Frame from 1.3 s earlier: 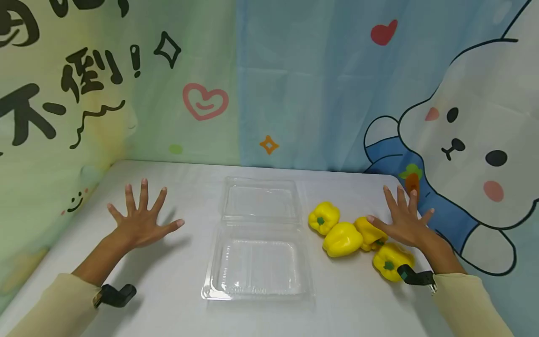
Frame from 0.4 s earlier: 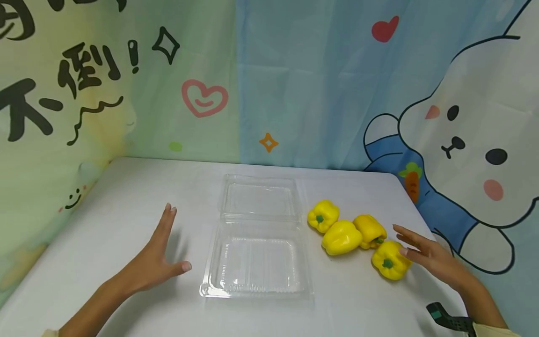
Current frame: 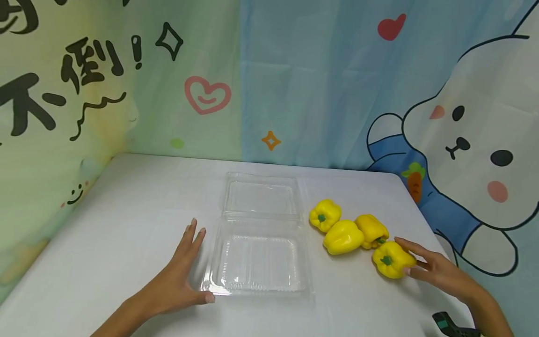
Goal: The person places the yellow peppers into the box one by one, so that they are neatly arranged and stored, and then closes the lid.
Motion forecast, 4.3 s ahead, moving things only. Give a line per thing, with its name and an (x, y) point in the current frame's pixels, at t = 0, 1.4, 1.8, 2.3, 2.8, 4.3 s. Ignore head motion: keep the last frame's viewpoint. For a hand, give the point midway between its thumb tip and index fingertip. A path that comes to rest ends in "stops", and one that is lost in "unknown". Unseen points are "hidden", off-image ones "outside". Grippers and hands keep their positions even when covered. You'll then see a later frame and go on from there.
clear plastic clamshell box: (260, 234) (261, 230) (261, 228) (261, 224) (263, 222) (266, 218)
yellow bell pepper: (392, 259) (372, 248) (348, 233) (309, 233) (288, 234) (248, 245)
left hand: (219, 260) (235, 261) (237, 259) (238, 253) (239, 252) (243, 245)
right hand: (399, 252) (378, 242) (355, 230) (319, 231) (295, 231) (254, 240)

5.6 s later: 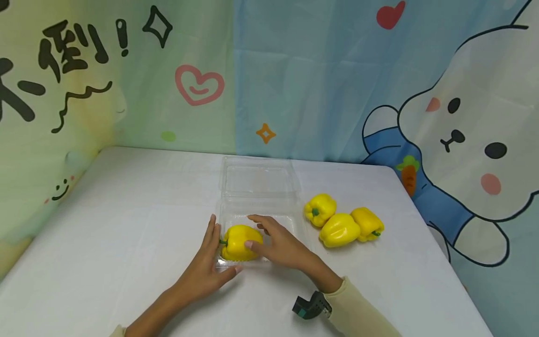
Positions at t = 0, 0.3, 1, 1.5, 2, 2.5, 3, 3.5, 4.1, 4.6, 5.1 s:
yellow bell pepper: (367, 224) (367, 224) (367, 224) (367, 224) (367, 223) (368, 228) (371, 228) (370, 227) (371, 226) (375, 223) (377, 211)
right hand: (254, 227) (266, 217) (323, 211) (361, 210) (366, 211) (374, 213) (375, 212) (373, 219) (374, 218) (379, 215) (384, 204)

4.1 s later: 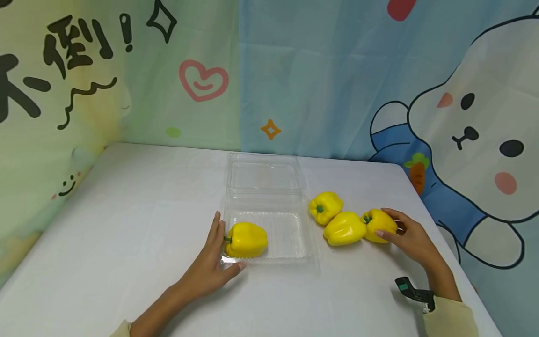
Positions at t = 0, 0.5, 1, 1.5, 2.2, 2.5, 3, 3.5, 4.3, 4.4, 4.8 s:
yellow bell pepper: (379, 226) (383, 223) (386, 211) (368, 205) (322, 215) (306, 222) (290, 235) (288, 243) stops
right hand: (382, 217) (387, 215) (392, 203) (376, 200) (330, 212) (313, 219) (295, 230) (289, 239) (303, 220) (310, 215) (334, 202)

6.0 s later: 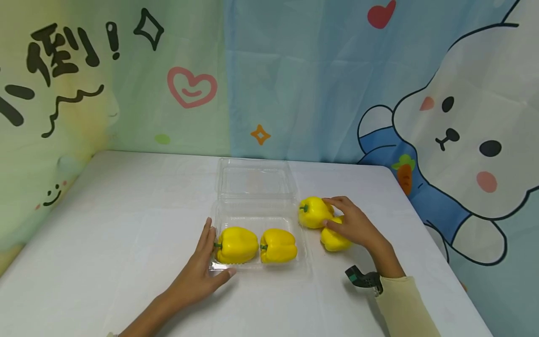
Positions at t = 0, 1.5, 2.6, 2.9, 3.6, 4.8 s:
yellow bell pepper: (316, 213) (320, 205) (301, 204) (291, 205) (283, 212) (278, 215)
right hand: (327, 209) (329, 200) (312, 202) (302, 202) (292, 207) (288, 208)

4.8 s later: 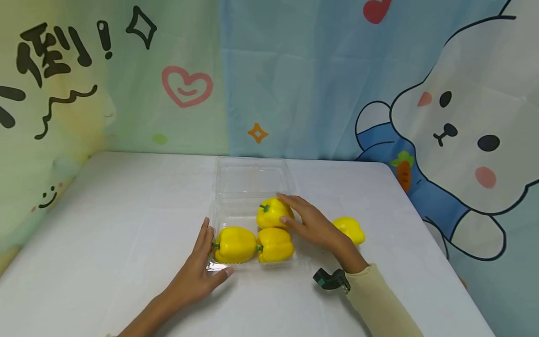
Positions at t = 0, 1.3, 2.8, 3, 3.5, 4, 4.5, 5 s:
yellow bell pepper: (347, 231) (347, 231) (338, 231) (336, 227) (331, 216) (324, 211) (312, 203) (292, 201)
right hand: (285, 207) (301, 208) (335, 227) (336, 221) (338, 209) (334, 201) (327, 196) (307, 199)

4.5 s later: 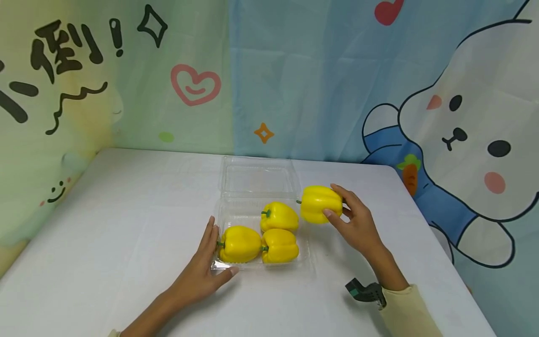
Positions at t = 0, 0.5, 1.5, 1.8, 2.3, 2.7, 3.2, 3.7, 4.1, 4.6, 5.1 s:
yellow bell pepper: (321, 204) (301, 202) (253, 203) (246, 205) (243, 208) (243, 209) (243, 210) (241, 214) stops
right hand: (333, 198) (314, 200) (268, 202) (262, 204) (256, 205) (254, 205) (253, 206) (254, 212) (254, 211) (254, 210) (258, 200)

